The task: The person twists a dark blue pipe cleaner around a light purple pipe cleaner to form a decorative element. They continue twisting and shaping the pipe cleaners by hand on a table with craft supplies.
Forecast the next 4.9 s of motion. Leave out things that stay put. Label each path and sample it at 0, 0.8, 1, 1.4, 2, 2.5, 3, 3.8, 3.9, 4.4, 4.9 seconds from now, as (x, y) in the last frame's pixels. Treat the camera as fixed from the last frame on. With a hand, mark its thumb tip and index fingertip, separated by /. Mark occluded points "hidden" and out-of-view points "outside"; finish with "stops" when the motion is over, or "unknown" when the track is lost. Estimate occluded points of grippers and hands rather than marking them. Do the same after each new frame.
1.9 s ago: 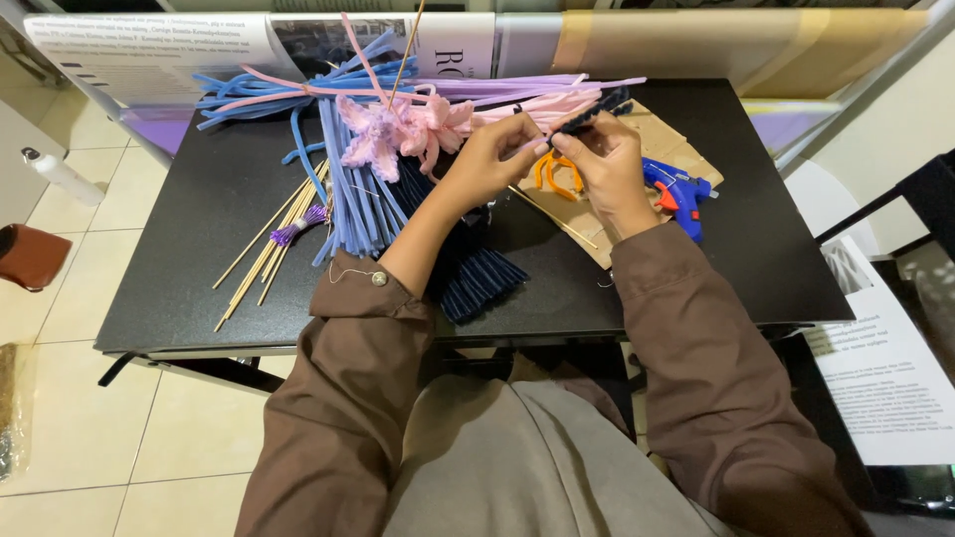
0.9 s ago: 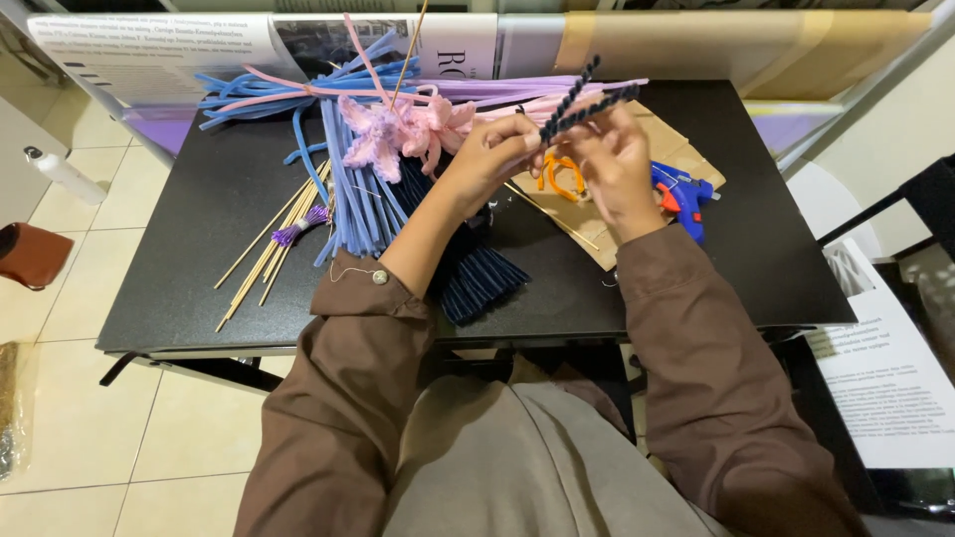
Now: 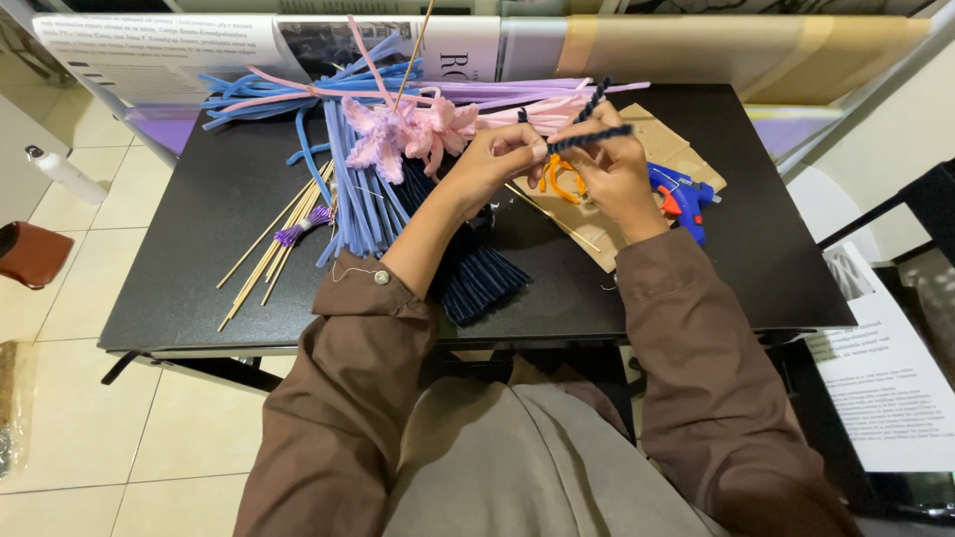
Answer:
dark blue and light purple pipe cleaner piece: (561, 143) (544, 130) (547, 141) (547, 149) (559, 148) (554, 145) (562, 140) (546, 131) (549, 131) stops
left hand: (547, 150)/(541, 164) (537, 140)/(535, 152) (539, 145)/(542, 161) (543, 156)/(536, 172) (552, 153)/(550, 150) (555, 148)/(550, 140) (554, 146)/(559, 132) (545, 138)/(538, 125) (547, 137)/(541, 125) (550, 146)/(547, 132) (542, 149)/(541, 139)
right hand: (556, 150)/(552, 139) (589, 130)/(622, 84) (556, 145)/(547, 137) (553, 147)/(542, 142) (561, 147)/(558, 150) (557, 142)/(549, 132) (572, 128)/(573, 124) (545, 148)/(551, 131) (548, 148)/(553, 130) (552, 149)/(560, 139) (557, 147)/(559, 140)

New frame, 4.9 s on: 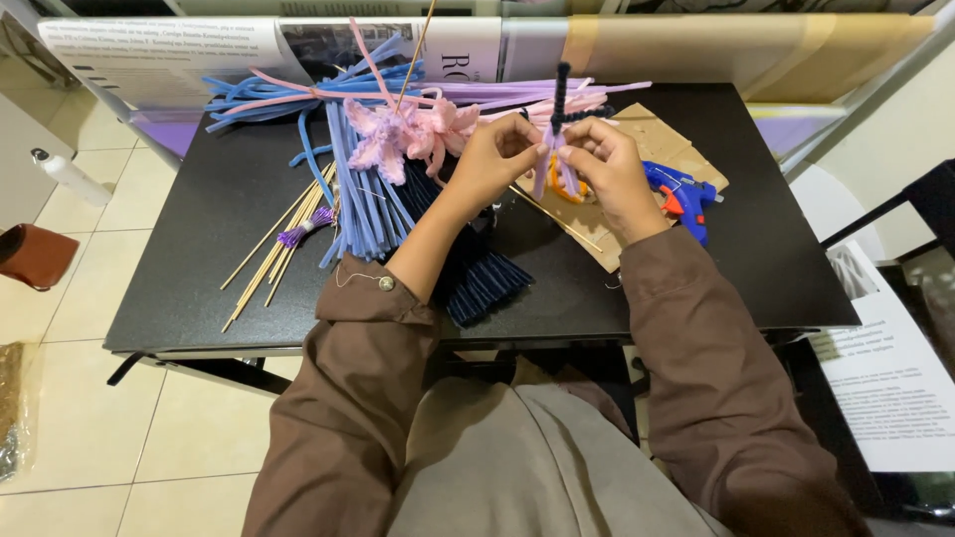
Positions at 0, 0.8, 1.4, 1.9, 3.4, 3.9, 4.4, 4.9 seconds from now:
dark blue and light purple pipe cleaner piece: (554, 137) (543, 146) (535, 143) (539, 147) (536, 157) (543, 155) (552, 148) (540, 137)
left hand: (545, 149)/(543, 139) (542, 145)/(543, 137) (538, 131)/(538, 115) (547, 134)/(544, 123) (537, 134)/(533, 124) (542, 129)/(539, 129) (546, 145)/(547, 133) (550, 145)/(543, 142)
right hand: (559, 147)/(561, 140) (547, 162)/(549, 157) (537, 176)/(538, 184) (541, 158)/(547, 108) (536, 160)/(542, 162) (540, 144)/(541, 146) (554, 141)/(551, 144) (549, 149)/(552, 147)

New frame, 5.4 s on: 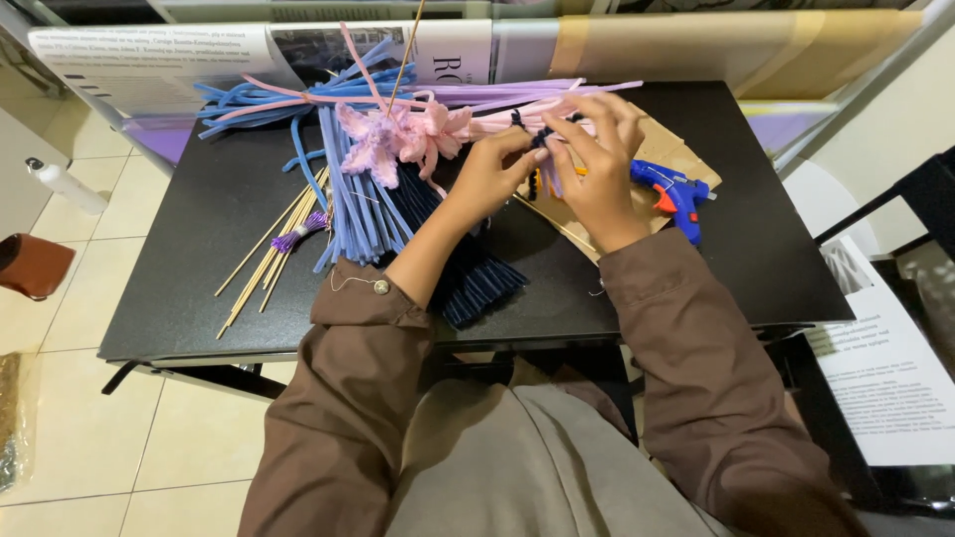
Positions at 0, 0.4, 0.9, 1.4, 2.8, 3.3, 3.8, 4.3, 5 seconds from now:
left hand: (546, 150)/(520, 169) (541, 151)/(542, 141) (534, 148)/(535, 141) (535, 143)/(535, 134) (545, 174)/(543, 149) (551, 180)/(539, 153) (548, 174)/(540, 153) (542, 184)/(538, 158) (540, 133)/(538, 144)
right hand: (554, 134)/(542, 117) (547, 143)/(555, 140) (540, 157)/(548, 147) (531, 168)/(542, 166) (549, 141)/(560, 145) (540, 149)/(554, 149) (543, 160)/(548, 150) (534, 171)/(537, 170) (527, 176)/(535, 182)

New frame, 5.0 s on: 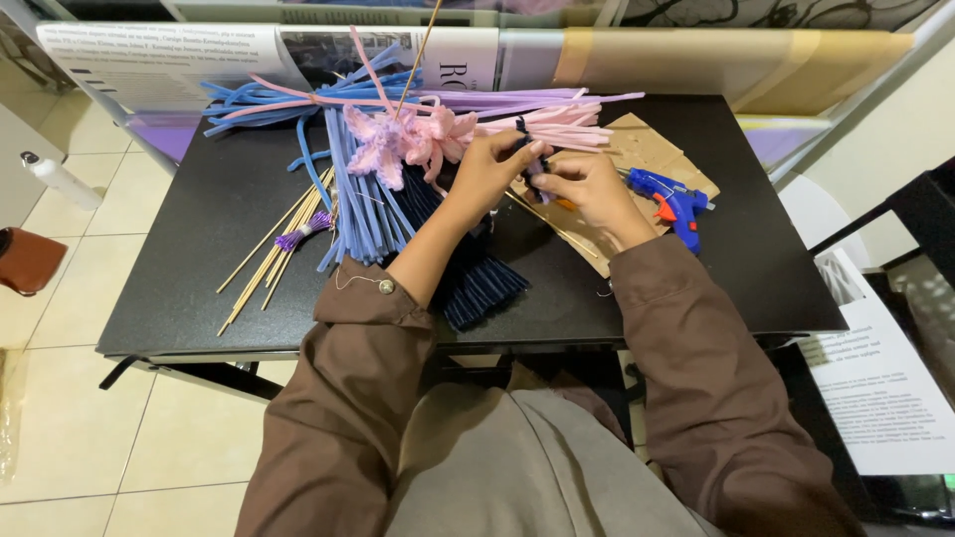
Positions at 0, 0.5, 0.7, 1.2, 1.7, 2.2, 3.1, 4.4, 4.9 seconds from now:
dark blue and light purple pipe cleaner piece: (537, 167) (527, 165) (523, 164) (521, 158) (517, 152) (526, 156) (514, 151) (526, 142) (526, 142)
left hand: (546, 139)/(543, 150) (528, 132)/(528, 153) (523, 129)/(522, 150) (517, 123)/(510, 146) (510, 114)/(505, 137) (522, 126)/(515, 143) (510, 114)/(486, 144) (539, 145)/(529, 144) (538, 157)/(524, 157)
right hand: (531, 181)/(539, 188) (519, 186)/(522, 175) (517, 181)/(519, 171) (519, 163)/(519, 150) (533, 161)/(530, 160) (517, 178)/(517, 181) (533, 160)/(530, 166) (550, 137)/(550, 118) (534, 166)/(534, 171)

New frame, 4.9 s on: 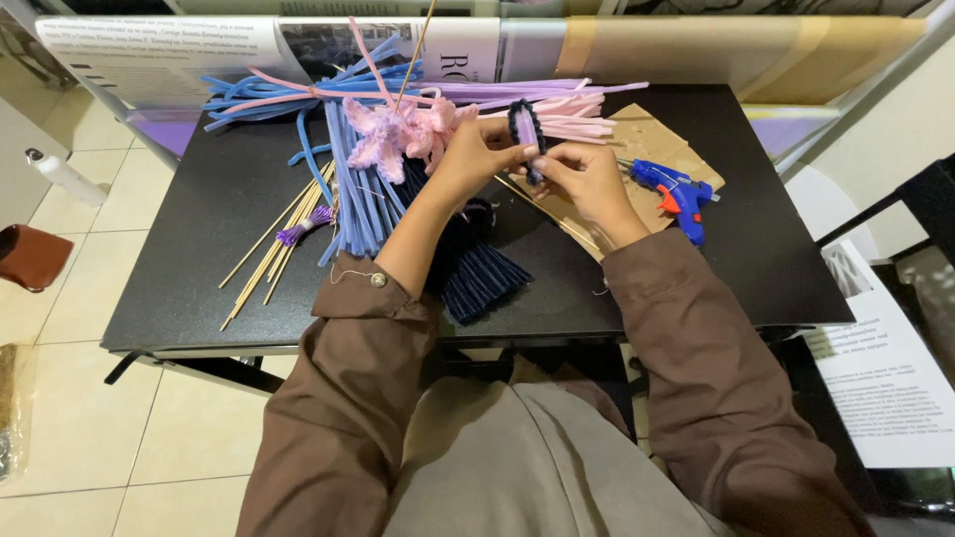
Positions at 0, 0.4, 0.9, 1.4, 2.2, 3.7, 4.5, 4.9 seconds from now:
left hand: (539, 150)/(525, 150) (543, 158)/(532, 161) (526, 139)/(522, 143) (530, 139)/(524, 150) (544, 143)/(535, 134) (534, 139)/(519, 139) (539, 143)/(531, 133) (551, 146)/(540, 128)
right hand: (535, 159)/(535, 164) (530, 170)/(529, 177) (521, 177)/(529, 162) (529, 163)/(534, 156) (553, 147)/(549, 142) (534, 157)/(536, 159) (554, 141)/(553, 137) (555, 140)/(554, 136)

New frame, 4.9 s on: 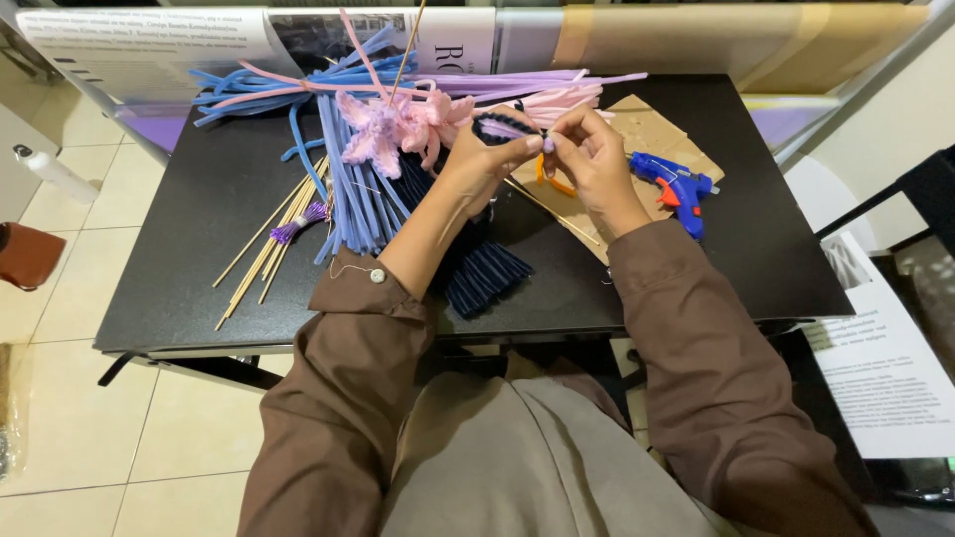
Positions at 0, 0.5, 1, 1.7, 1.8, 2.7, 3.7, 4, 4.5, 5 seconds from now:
dark blue and light purple pipe cleaner piece: (507, 130) (494, 134) (509, 135) (508, 116) (507, 118) (507, 120) (505, 117) (509, 127) (514, 129) (531, 110)
left hand: (549, 140)/(538, 121) (530, 121)/(509, 122) (537, 141)/(528, 137) (534, 126)/(527, 125) (532, 128)/(525, 123) (519, 109)/(515, 127) (516, 106)/(528, 123) (522, 110)/(518, 124) (527, 115)/(525, 125) (537, 130)/(530, 135)
right hand: (553, 134)/(553, 129) (537, 144)/(540, 144) (542, 144)/(547, 151) (542, 138)/(545, 143) (540, 137)/(542, 141) (533, 151)/(544, 156) (523, 156)/(521, 149) (520, 161)/(521, 153) (512, 166)/(520, 161) (527, 149)/(532, 143)

